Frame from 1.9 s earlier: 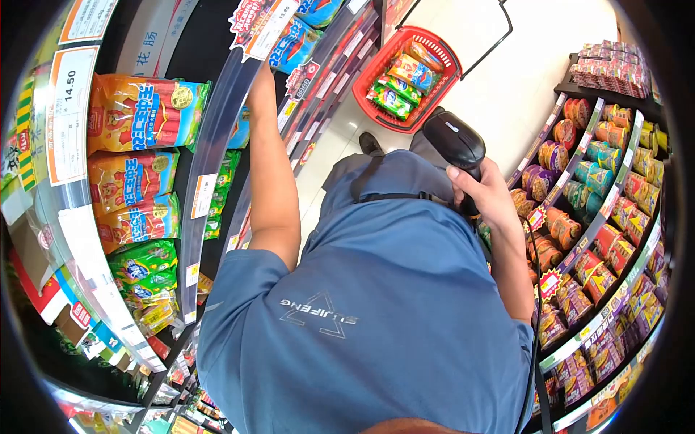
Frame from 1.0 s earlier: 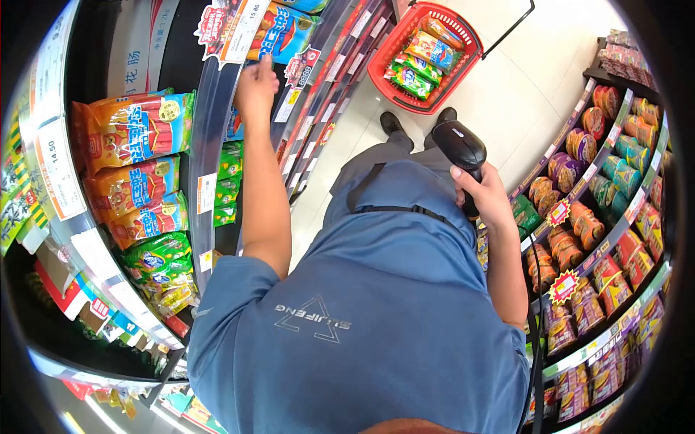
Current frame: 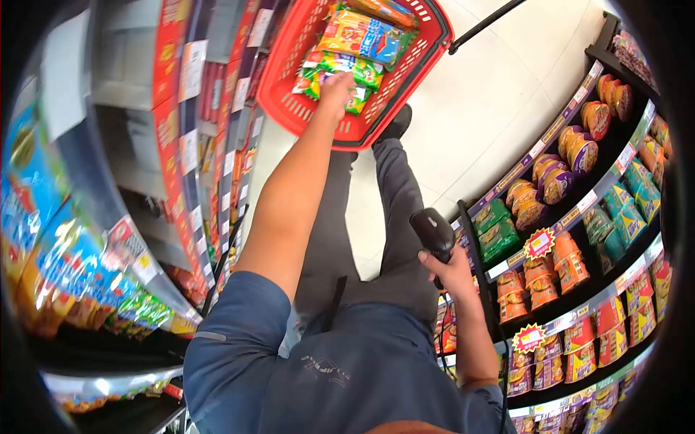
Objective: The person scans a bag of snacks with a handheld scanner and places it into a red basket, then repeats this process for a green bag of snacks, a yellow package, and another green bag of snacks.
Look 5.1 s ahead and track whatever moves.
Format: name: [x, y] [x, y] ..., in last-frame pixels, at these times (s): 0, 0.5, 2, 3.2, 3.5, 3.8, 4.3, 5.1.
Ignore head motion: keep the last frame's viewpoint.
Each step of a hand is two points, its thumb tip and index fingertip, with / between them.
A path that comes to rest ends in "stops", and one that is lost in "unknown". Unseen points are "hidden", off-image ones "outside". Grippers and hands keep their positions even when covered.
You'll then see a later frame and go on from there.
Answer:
black handheld barcode scanner: [433, 233] [440, 218] outside outside outside [284, 431] [285, 425] [318, 414]
orange and blue sausage snack bag: [364, 38] [364, 35] outside [211, 395] [209, 381] [206, 373] [160, 392] [148, 379]
left hand: [349, 73]/[349, 73] [352, 34]/[341, 39] outside [188, 374]/[200, 387] [182, 361]/[194, 365] [193, 369]/[190, 342] [168, 381]/[143, 369] [152, 365]/[134, 354]
right hand: [420, 257]/[427, 254] [428, 239]/[435, 238] outside outside/[287, 432] outside/[290, 431] [290, 433]/[296, 426] [290, 430]/[296, 421] [317, 422]/[326, 412]

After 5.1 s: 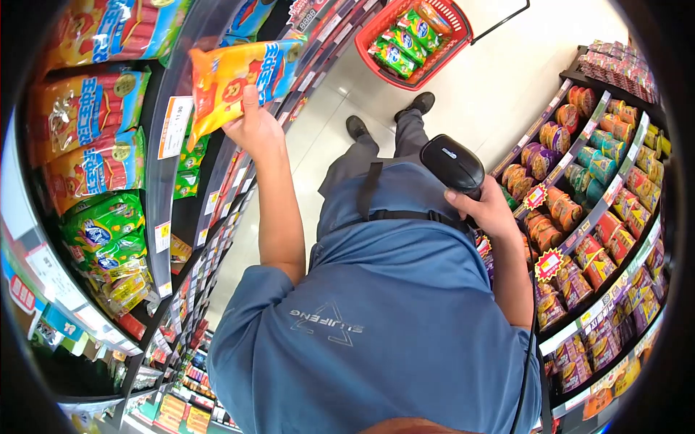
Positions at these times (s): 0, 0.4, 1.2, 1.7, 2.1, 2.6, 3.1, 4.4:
black handheld barcode scanner: [453, 165] [450, 150] [447, 139] [434, 141] [407, 149] [413, 162] [409, 152] [470, 119]
orange and blue sausage snack bag: [245, 81] [277, 103] [236, 77] [249, 87] [270, 122] [244, 43] [262, 20] [248, 18]
left hand: [254, 84]/[223, 78] [266, 108]/[254, 97] [212, 88]/[207, 82] [238, 94]/[222, 87] [287, 123]/[254, 109] [263, 41]/[242, 37] [245, 17]/[228, 17] [372, 77]/[361, 82]
right hand: [446, 196]/[450, 187] [448, 176]/[450, 170] [446, 160]/[448, 158] [434, 166]/[434, 156] [410, 178]/[408, 156] [411, 191]/[414, 168] [408, 180]/[411, 156] [471, 138]/[469, 129]

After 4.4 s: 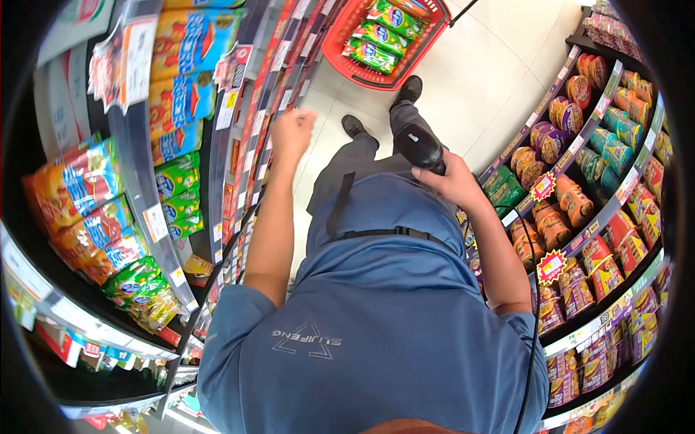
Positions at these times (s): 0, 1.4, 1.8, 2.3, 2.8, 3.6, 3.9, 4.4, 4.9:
black handheld barcode scanner: [419, 149] [446, 115] [451, 123] [450, 114] [505, 108] [549, 240] [480, 255] [336, 253] [320, 252]
orange and blue sausage snack bag: [410, 5] [410, 5] [407, 5] [402, 4] outside [209, 302] [199, 250] [239, 223] [216, 217]
left hand: [316, 114]/[310, 119] [404, 37]/[397, 47] outside/[398, 1] [400, 10]/[396, 10] [346, 5]/outside [363, 141]/[361, 155] [238, 157]/[301, 159] [211, 182]/[247, 171] [232, 214]/[230, 185]
right hand: [416, 174]/[421, 158] [442, 123]/[445, 121] [445, 130]/[448, 129] [444, 122]/[448, 118] [499, 131]/[501, 120] [525, 302]/[534, 258] [464, 311]/[464, 250] [336, 286]/[336, 248] [317, 276]/[325, 249]

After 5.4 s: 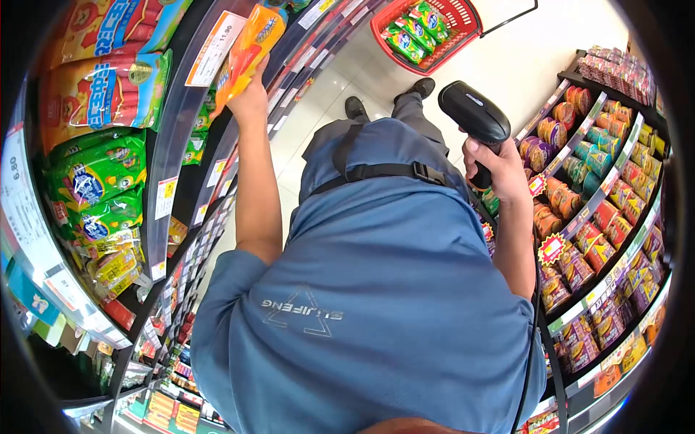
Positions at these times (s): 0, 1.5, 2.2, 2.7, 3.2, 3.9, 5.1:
black handheld barcode scanner: [475, 114] [450, 114] [479, 118] [493, 115] [495, 120] [481, 121] [598, 69]
orange and blue sausage snack bag: [249, 56] [261, 23] [266, 17] [266, 17] hidden hidden hidden
left hand: [271, 55]/[244, 44] [270, 39]/[259, 48] [278, 51]/[267, 57] [388, 62]/[378, 64] [431, 30]/[428, 34] [436, 17]/[431, 18] unknown
right hand: [467, 143]/[465, 138] [444, 134]/[448, 138] [470, 124]/[471, 131] [487, 119]/[489, 126] [492, 124]/[494, 130] [478, 123]/[480, 127] [605, 103]/[598, 79]

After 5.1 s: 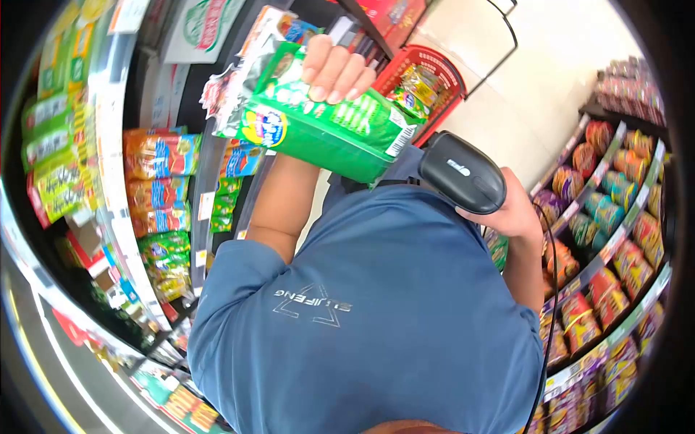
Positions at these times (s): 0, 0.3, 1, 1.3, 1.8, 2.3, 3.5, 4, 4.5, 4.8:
black handheld barcode scanner: [462, 174] [463, 142] [389, 182] [329, 211] [321, 242] [313, 238] [319, 232] [378, 222] [416, 248] [431, 225]
green sausage snack bag: [320, 117] [304, 140] [308, 190] [270, 213] [240, 222] [238, 225] [233, 197] [234, 193] [229, 190] [229, 190]
left hand: [312, 62]/[306, 81] [289, 77]/[295, 92] [303, 191]/[301, 146] [277, 225]/[279, 194] [245, 223]/[243, 208] [242, 224]/[239, 209] [229, 194]/[222, 188] [236, 194]/[236, 199] [322, 188]/[314, 190] [345, 165]/[342, 169]
right hand: [460, 220]/[457, 189] [456, 188]/[448, 148] [391, 209]/[384, 180] [330, 231]/[329, 209] [320, 255]/[321, 242] [312, 250]/[313, 240] [315, 243]/[319, 234] [371, 230]/[376, 230] [408, 248]/[410, 254] [421, 230]/[426, 233]

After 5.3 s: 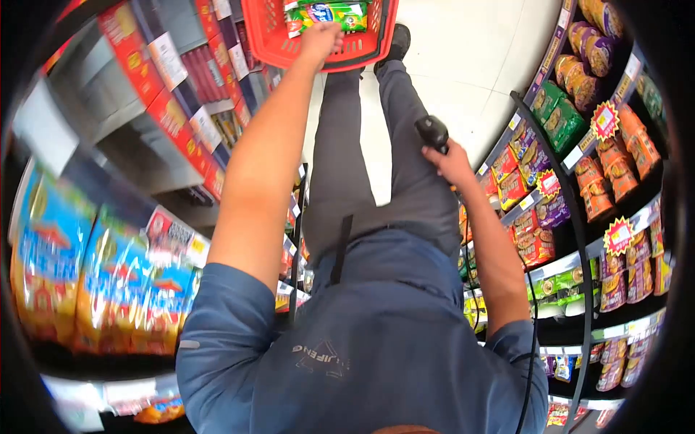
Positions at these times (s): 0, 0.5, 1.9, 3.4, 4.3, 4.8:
black handheld barcode scanner: [432, 133] [415, 135] [486, 410] outside [326, 341] [336, 329]
green sausage snack bag: outside outside outside [323, 428] [266, 331] [246, 302]
left hand: [339, 23]/[340, 28] outside unknown
right hand: [424, 150]/[432, 147] [412, 150]/[425, 145] [468, 419]/[475, 400] outside [335, 344]/[327, 329] [343, 334]/[339, 319]

